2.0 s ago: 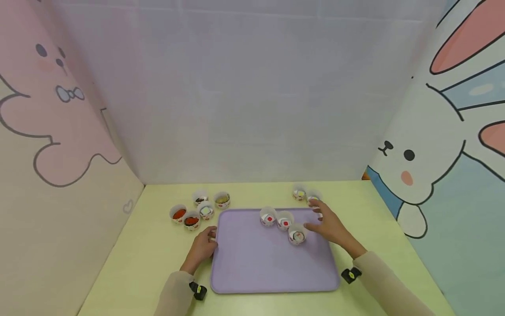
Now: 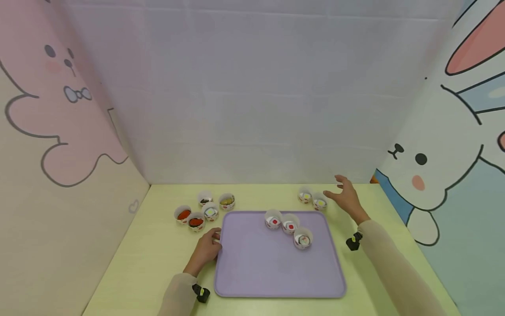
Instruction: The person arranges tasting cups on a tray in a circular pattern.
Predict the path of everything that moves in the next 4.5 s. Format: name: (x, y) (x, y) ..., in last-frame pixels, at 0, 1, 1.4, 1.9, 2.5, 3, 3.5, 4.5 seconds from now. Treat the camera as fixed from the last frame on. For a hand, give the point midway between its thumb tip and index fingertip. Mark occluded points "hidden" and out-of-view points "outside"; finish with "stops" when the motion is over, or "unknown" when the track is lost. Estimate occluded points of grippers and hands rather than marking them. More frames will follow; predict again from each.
white cup with yellow square: (320, 203) (320, 202) (321, 200) (323, 200) (332, 198) (339, 196) (340, 197) (332, 221)
right hand: (329, 183) (318, 197) (319, 198) (321, 198) (331, 197) (337, 195) (337, 196) (328, 221)

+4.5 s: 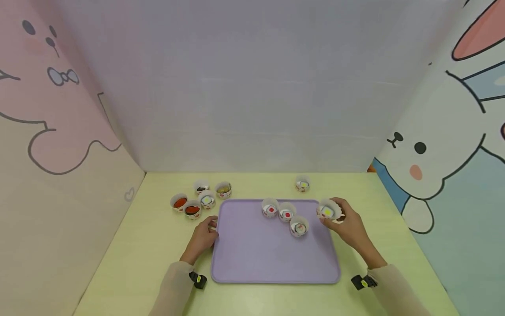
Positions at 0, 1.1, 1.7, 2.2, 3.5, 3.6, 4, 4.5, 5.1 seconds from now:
white cup with yellow square: (329, 211) (307, 234) (303, 244) (299, 247) stops
right hand: (325, 211) (304, 234) (299, 245) (295, 247) (300, 248) (301, 245) (307, 232) (313, 216) (315, 195)

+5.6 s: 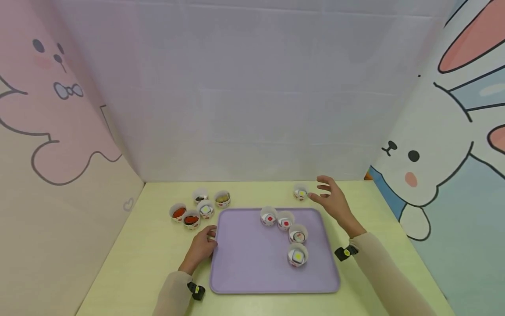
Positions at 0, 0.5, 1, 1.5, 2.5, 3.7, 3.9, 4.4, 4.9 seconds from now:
white cup with yellow square: (301, 193) (301, 193) (301, 193) (301, 193) (301, 193) (312, 188) (312, 191) (307, 201) (301, 213)
right hand: (313, 185) (307, 179) (304, 181) (300, 188) (298, 192) (308, 187) (307, 189) (302, 200) (295, 212)

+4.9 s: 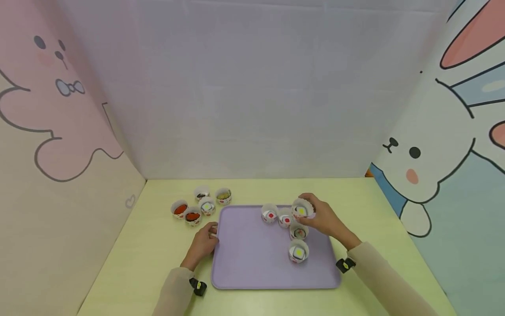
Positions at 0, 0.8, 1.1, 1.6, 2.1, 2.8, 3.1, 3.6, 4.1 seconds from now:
white cup with yellow square: (302, 210) (288, 229) (285, 238) (283, 244) (281, 250) (280, 255) stops
right hand: (297, 209) (281, 230) (278, 237) (277, 245) (276, 250) (276, 255) (278, 256) (283, 250) (294, 250)

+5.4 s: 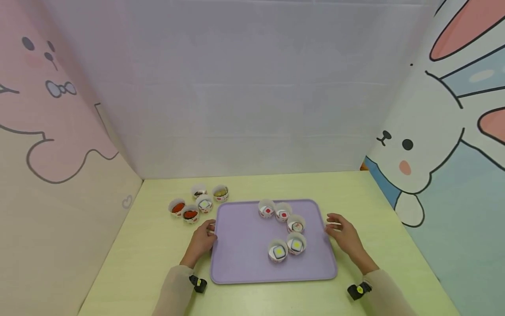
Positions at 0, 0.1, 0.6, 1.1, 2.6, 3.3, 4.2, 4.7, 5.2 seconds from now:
white cup with yellow square: (296, 244) (296, 244) (296, 244) (296, 244) (294, 230) stops
white cup with yellow square: (278, 251) (278, 251) (278, 251) (278, 251) (276, 237) stops
lavender plastic tray: (272, 241) (272, 241) (272, 241) (272, 241) (272, 228) stops
white cup with red square: (266, 209) (266, 209) (266, 209) (266, 209) (266, 199) stops
white cup with red square: (282, 212) (282, 212) (282, 212) (282, 212) (282, 201) stops
white cup with pinkish piece: (296, 225) (296, 225) (296, 225) (296, 225) (294, 213) stops
left hand: (214, 229) (214, 229) (214, 229) (213, 229) (215, 219) (214, 218) (183, 200) (169, 197) (167, 203)
right hand: (326, 221) (325, 219) (323, 223) (323, 224) (321, 212) (322, 214) stops

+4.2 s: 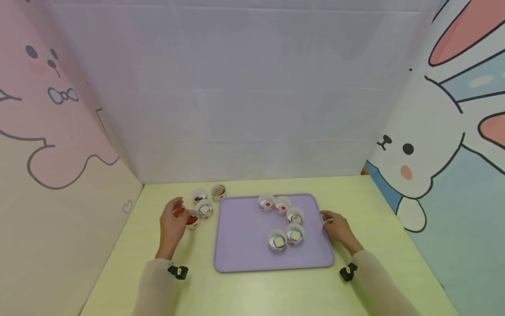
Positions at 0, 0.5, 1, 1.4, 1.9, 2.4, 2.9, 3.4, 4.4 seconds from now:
white cup with red powder: (178, 212) (178, 212) (178, 212) (177, 212) (176, 211) (175, 210) (174, 212) (174, 211) (164, 199)
left hand: (183, 204) (170, 202) (168, 208) (172, 211) (176, 209) (175, 210) (173, 211) (174, 213) (165, 198)

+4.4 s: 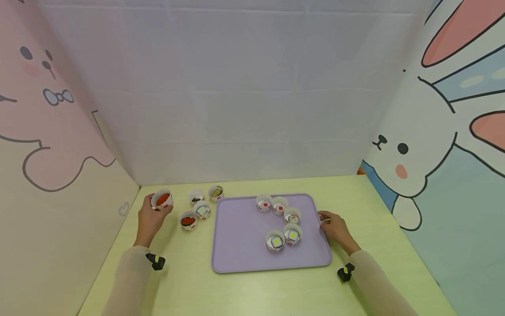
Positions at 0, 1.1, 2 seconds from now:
white cup with red powder: (162, 200) (205, 202) (237, 223)
left hand: (162, 199) (207, 202) (239, 225)

